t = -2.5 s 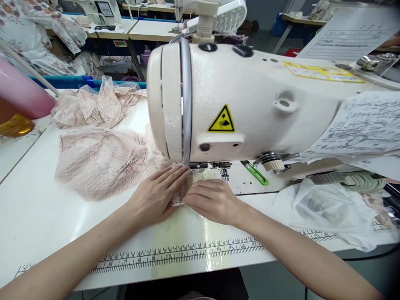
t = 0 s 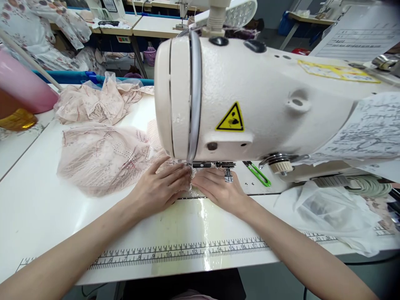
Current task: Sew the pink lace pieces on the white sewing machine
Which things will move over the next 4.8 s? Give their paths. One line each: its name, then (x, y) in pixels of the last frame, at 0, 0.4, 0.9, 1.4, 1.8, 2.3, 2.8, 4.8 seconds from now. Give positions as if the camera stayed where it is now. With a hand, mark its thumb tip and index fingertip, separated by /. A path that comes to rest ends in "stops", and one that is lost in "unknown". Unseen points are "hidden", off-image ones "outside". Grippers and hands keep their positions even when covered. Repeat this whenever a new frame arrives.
pink lace piece: (175, 168) (171, 165) (169, 163) (160, 154) (158, 153) (158, 149) (155, 146) (156, 136)
left hand: (183, 186)/(194, 177) (178, 183)/(184, 182) (177, 178)/(181, 178) (179, 179)/(186, 170) (181, 179)/(187, 169) (180, 178)/(189, 169) (183, 178)/(188, 166) (130, 160)/(126, 163)
right hand: (199, 181)/(196, 182) (193, 183)/(190, 188) (193, 181)/(188, 184) (197, 177)/(191, 177) (198, 175)/(193, 173) (200, 170)/(194, 163) (193, 182)/(190, 173) (204, 169)/(202, 170)

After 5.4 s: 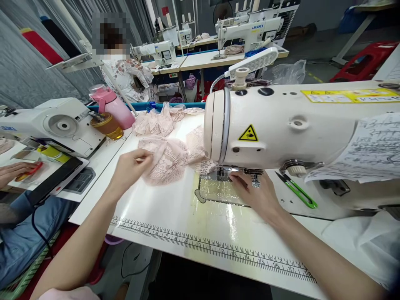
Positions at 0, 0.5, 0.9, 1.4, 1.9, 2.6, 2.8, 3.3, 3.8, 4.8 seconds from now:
pink lace piece: (164, 160) (186, 184) (209, 209) (209, 208) (208, 205) (207, 204) (207, 204) (206, 191) (209, 187) (211, 179)
right hand: (234, 175)/(233, 177) (234, 175)/(231, 179) (240, 177)/(233, 176) (236, 183)/(223, 175) (232, 186)/(225, 178) (235, 184)/(226, 177) (238, 183)/(226, 176) (235, 196)/(228, 202) (228, 206)/(227, 202) (225, 197)/(224, 200)

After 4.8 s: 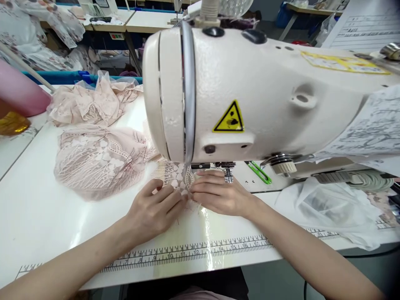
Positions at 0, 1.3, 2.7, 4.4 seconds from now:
pink lace piece: (177, 179) (179, 179) (179, 176) (176, 170)
left hand: (182, 196)/(181, 201) (183, 194)/(191, 187) (178, 183)/(182, 177) (182, 189)/(189, 182)
right hand: (195, 196)/(195, 199) (200, 186)/(197, 187) (192, 183)/(185, 185) (203, 178)/(191, 172)

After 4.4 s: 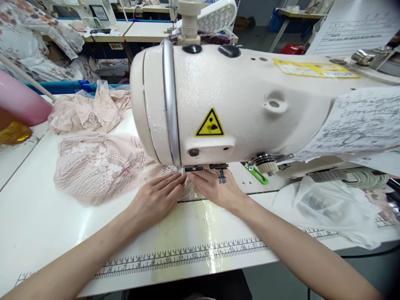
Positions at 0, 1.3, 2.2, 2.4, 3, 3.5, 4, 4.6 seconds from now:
left hand: (179, 192)/(186, 185) (179, 189)/(187, 175) (182, 189)/(189, 172) (179, 188)/(190, 177) (173, 186)/(183, 174) (175, 186)/(184, 174) (179, 185)/(184, 173) (180, 184)/(186, 173)
right hand: (200, 180)/(189, 174) (197, 181)/(190, 186) (199, 178)/(190, 172) (201, 178)/(190, 171) (190, 183)/(184, 186) (192, 182)/(185, 187) (199, 178)/(191, 179) (194, 180)/(188, 171)

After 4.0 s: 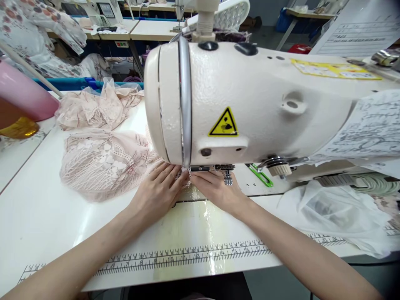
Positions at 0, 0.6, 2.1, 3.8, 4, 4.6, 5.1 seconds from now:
pink lace piece: (173, 170) (170, 168) (164, 164) hidden (153, 127) (154, 135) (154, 135)
right hand: (203, 178)/(195, 179) (198, 180)/(192, 171) (196, 181)/(192, 170) (204, 173)/(199, 166) (202, 176)/(197, 165) stops

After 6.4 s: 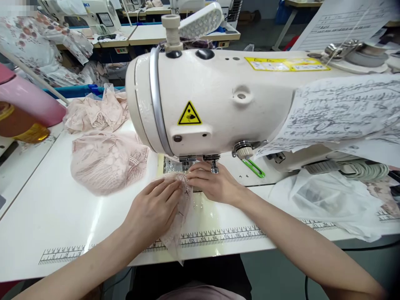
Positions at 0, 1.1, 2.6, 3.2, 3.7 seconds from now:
pink lace piece: (177, 212) (172, 188) (176, 179) (175, 179) (173, 176)
left hand: (177, 199)/(187, 188) (179, 179)/(187, 166) (172, 181)/(177, 182) (175, 181)/(183, 178) (177, 185)/(187, 170)
right hand: (201, 177)/(187, 183) (201, 173)/(187, 169) (191, 180)/(188, 185) (192, 180)/(188, 187) (188, 184)/(183, 187)

